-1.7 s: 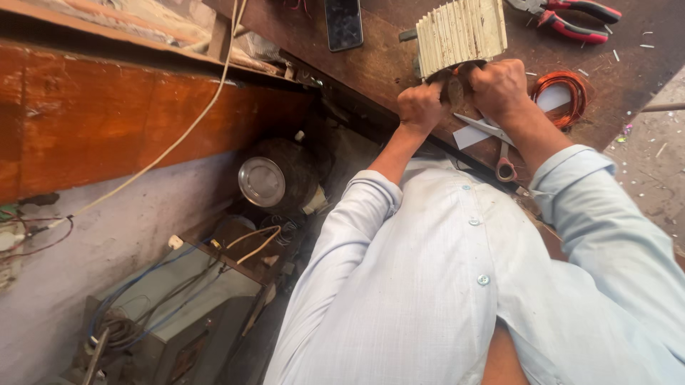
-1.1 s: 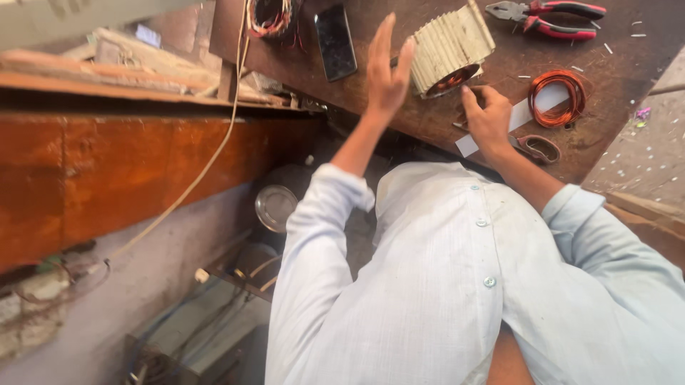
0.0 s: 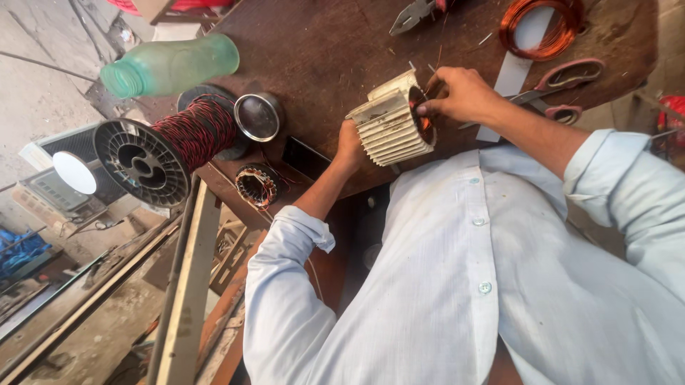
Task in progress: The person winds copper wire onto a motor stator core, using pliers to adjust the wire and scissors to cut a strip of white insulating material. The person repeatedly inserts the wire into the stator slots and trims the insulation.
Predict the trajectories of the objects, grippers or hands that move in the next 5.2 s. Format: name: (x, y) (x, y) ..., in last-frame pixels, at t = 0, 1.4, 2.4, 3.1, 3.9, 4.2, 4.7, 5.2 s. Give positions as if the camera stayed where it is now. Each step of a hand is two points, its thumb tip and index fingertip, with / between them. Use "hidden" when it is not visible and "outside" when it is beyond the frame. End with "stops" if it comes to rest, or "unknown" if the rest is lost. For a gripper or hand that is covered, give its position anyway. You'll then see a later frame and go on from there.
cream finned motor stator housing: (391, 121) (412, 123) (393, 130) (369, 140) stops
left hand: (375, 123)/(382, 118) (393, 114)/(397, 97) (396, 163)/(364, 134) (430, 179)/(419, 175) (432, 123)/(440, 113) (432, 128)/(438, 118) (417, 134)/(428, 108) (450, 164)/(416, 139)
right hand: (420, 110)/(432, 90) (436, 102)/(425, 89) (444, 139)/(421, 134) (437, 93)/(412, 75) (450, 114)/(448, 110) (451, 116)/(446, 114) (443, 113)/(441, 108) (434, 111)/(425, 95)

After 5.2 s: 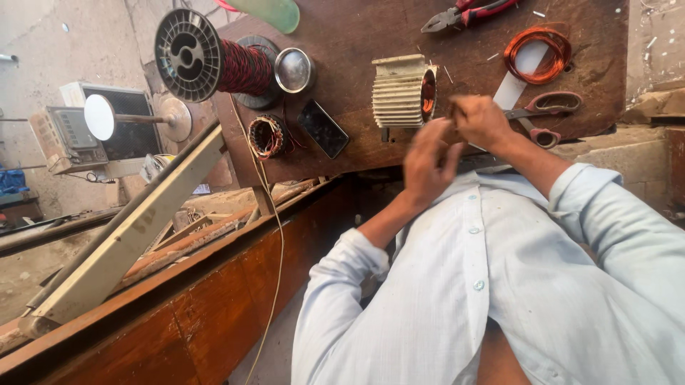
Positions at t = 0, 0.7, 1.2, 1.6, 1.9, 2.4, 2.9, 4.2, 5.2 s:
cream finned motor stator housing: (404, 94) (406, 118) (414, 135) (410, 133) (418, 142) (420, 125) (401, 124) (428, 113) (426, 123)
left hand: (459, 149)/(436, 118) (395, 137)/(371, 107) (400, 152)/(388, 111) (416, 150)/(386, 102) (370, 95)/(372, 104) (411, 125)/(412, 121) (394, 120)/(396, 120) (387, 121)/(406, 119) (398, 128)/(408, 127)
right hand: (456, 110)/(451, 96) (503, 93)/(498, 82) (476, 101)/(470, 86) (420, 133)/(414, 102) (424, 124)/(422, 114) (430, 121)/(420, 123) (425, 126)/(416, 122) (408, 151)/(416, 120) (463, 150)/(462, 142)

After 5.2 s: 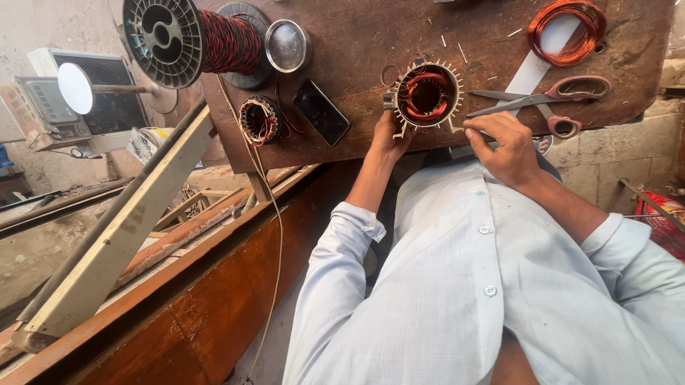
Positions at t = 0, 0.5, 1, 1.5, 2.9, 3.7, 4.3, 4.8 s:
cream finned motor stator housing: (427, 96) (427, 101) (438, 93) (424, 96) (403, 104) (390, 93) (392, 90) (411, 103)
left hand: (396, 103)/(407, 101) (400, 106)/(412, 100) (403, 95)/(419, 97) (391, 88)/(409, 101) (396, 98)/(387, 63) (358, 101)/(361, 83) (394, 133)/(368, 90) (402, 135)/(381, 85)
right hand: (469, 132)/(469, 123) (419, 89)/(400, 80) (427, 83)/(406, 45) (445, 88)/(448, 60) (425, 99)/(429, 84) (432, 99)/(426, 72) (412, 119)/(412, 87) (416, 136)/(412, 116)

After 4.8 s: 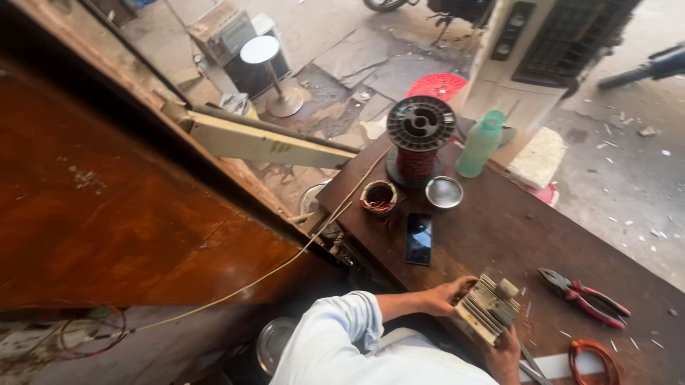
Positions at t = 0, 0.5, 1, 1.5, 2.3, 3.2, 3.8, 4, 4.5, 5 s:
copper wire coil: (594, 365) (594, 365) (594, 365) (594, 365) (594, 365) outside outside outside outside outside
left hand: (466, 319)/(479, 277) (472, 340)/(472, 288) (471, 325)/(468, 279) (475, 332)/(474, 286) (471, 332)/(467, 296) outside outside outside outside outside
right hand: (473, 330)/(483, 316) (483, 329)/(494, 313) (477, 320)/(489, 313) (483, 331)/(494, 327) outside outside outside outside outside outside

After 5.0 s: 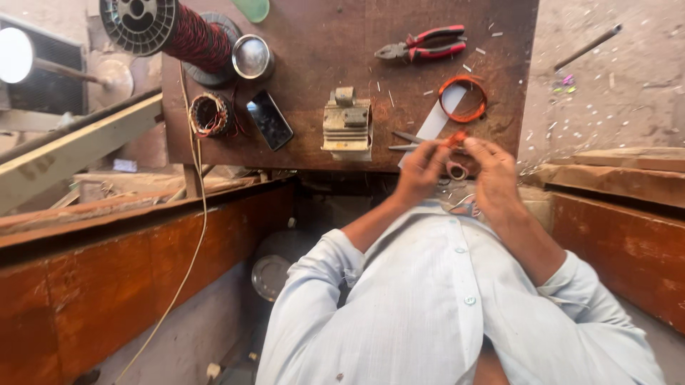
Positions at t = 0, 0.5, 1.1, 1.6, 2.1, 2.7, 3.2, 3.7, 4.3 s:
copper wire coil: (453, 142) (440, 178) (440, 165) (436, 147) (438, 161) (440, 147) (436, 129) (438, 133) (454, 136)
left hand: (446, 150)/(447, 145) (425, 164)/(438, 172) (424, 150)/(435, 158) (426, 146)/(436, 157) (424, 145)/(432, 157) (416, 132)/(426, 143) (421, 126)/(433, 133) stops
right hand: (473, 145)/(469, 143) (453, 171)/(445, 158) (456, 161)/(457, 143) (445, 153)/(453, 149) (453, 157)/(469, 130) (470, 145)/(465, 128) (430, 189)/(423, 188) (446, 183)/(455, 154) (446, 170)/(437, 167)

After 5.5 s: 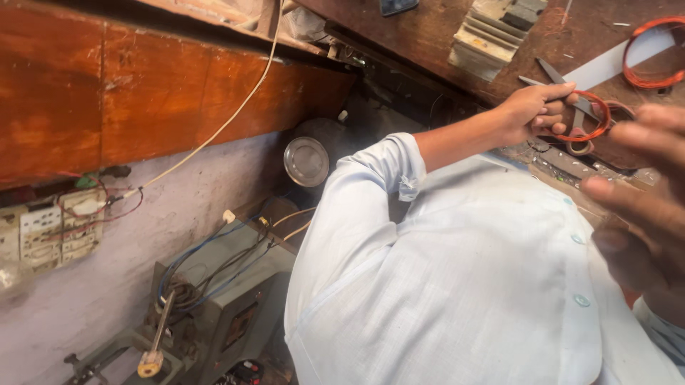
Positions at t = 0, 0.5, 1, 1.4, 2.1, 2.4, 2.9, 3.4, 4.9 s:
copper wire coil: (579, 117) (593, 72) (581, 84) (571, 94) (549, 94) (558, 139) (563, 106) (606, 104) (560, 114)
left hand: (574, 80)/(575, 103) (579, 40)/(546, 62) (551, 61)/(533, 78) (557, 52)/(530, 72) (546, 50)/(540, 77) (563, 94)/(548, 121) (537, 81)/(538, 98) (564, 76)/(592, 101) (532, 98)/(539, 113)

